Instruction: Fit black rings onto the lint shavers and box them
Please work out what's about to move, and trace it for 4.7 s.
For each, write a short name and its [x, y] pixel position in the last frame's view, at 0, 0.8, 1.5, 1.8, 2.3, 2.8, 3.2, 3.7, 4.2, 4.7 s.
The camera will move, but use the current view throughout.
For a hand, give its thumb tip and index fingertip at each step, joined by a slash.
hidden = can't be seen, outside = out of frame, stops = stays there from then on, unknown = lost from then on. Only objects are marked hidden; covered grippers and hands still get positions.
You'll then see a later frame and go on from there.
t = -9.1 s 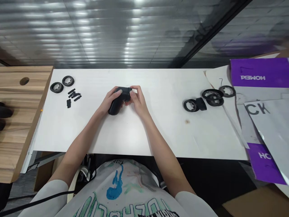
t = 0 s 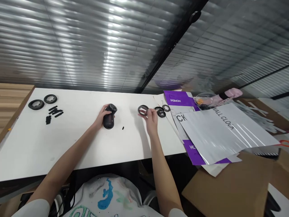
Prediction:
black lint shaver: [109, 118] [113, 120] [112, 123] [113, 123] [111, 118] [112, 119] [111, 117] stops
black plastic ring: [143, 110] [118, 109] [118, 112] [118, 114] [119, 111] [118, 112] [118, 111] [121, 110] [118, 109] [117, 109]
left hand: [111, 112]/[110, 106] [114, 112]/[116, 106] [114, 110]/[116, 106] [115, 109]/[116, 106] [114, 109]/[116, 106] [116, 110]/[117, 108] [114, 109]/[116, 107] [114, 109]/[117, 106] [114, 110]/[116, 104] [112, 109]/[114, 105]
right hand: [149, 110]/[148, 112] [120, 102]/[118, 106] [118, 106]/[112, 110] [118, 108]/[115, 111] [120, 105]/[117, 108] [119, 108]/[114, 106] [118, 106]/[113, 106] [123, 100]/[117, 102] [114, 97]/[114, 106] [115, 101]/[116, 107]

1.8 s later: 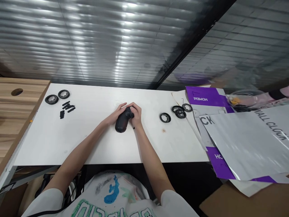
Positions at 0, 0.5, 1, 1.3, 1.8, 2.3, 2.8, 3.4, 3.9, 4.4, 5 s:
black lint shaver: [123, 120] [121, 115] [121, 116] [121, 114] [123, 113] [122, 114] [121, 113] [118, 111] stops
black plastic ring: [130, 113] [130, 109] [130, 110] [129, 110] [132, 108] [129, 107] [129, 107] [124, 105] [123, 103] [127, 103] [126, 103]
left hand: [126, 107]/[127, 103] [126, 107]/[128, 104] [127, 108]/[128, 105] [125, 107]/[128, 104] [126, 106]/[128, 103] [125, 108]/[127, 102] [123, 107]/[125, 102] [121, 102]/[120, 96] [120, 102]/[121, 97] [122, 104]/[121, 98] [122, 102]/[123, 100]
right hand: [130, 106]/[126, 109] [132, 103]/[128, 106] [131, 105]/[125, 103] [130, 104]/[125, 104] [135, 98]/[128, 99] [125, 94]/[125, 103] [126, 98]/[127, 104] [124, 97]/[124, 101] [125, 97]/[122, 100] [126, 102]/[126, 102] [126, 104]/[126, 99]

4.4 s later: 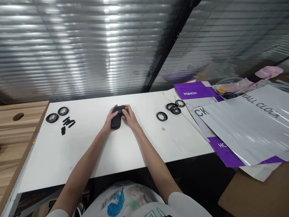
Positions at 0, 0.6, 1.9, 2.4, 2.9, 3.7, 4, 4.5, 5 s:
black lint shaver: [117, 116] [116, 116] [117, 116] [117, 117] [117, 116] [117, 116] [117, 116] [119, 117] [114, 111]
black plastic ring: [123, 110] [123, 109] [122, 108] [124, 109] [124, 109] [123, 109] [123, 109] [124, 109] [111, 103]
left hand: [118, 111]/[117, 105] [118, 110]/[119, 107] [118, 111]/[116, 104] [120, 112]/[117, 104] [117, 110]/[118, 107] [114, 107]/[119, 111] [114, 107]/[119, 111] [118, 110]/[118, 106] [113, 108]/[109, 107]

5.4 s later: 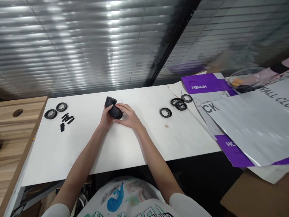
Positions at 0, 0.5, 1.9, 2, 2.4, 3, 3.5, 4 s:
black lint shaver: [114, 110] [114, 110] [120, 107] [124, 110] [130, 117] stops
black plastic ring: [112, 100] [112, 101] [113, 109] [118, 113] [128, 124] stops
left hand: [113, 104]/[113, 102] [109, 101]/[115, 104] [125, 113]/[116, 105] [127, 116]/[118, 107] [128, 122]/[129, 116] [129, 122]/[131, 114] [129, 123]/[134, 113] [128, 124]/[131, 119]
right hand: [112, 120]/[113, 105] [111, 119]/[112, 105] [127, 101]/[126, 98] [130, 99]/[127, 101] [139, 97]/[132, 107] [140, 98]/[134, 108] [141, 97]/[132, 107] [136, 98]/[129, 107]

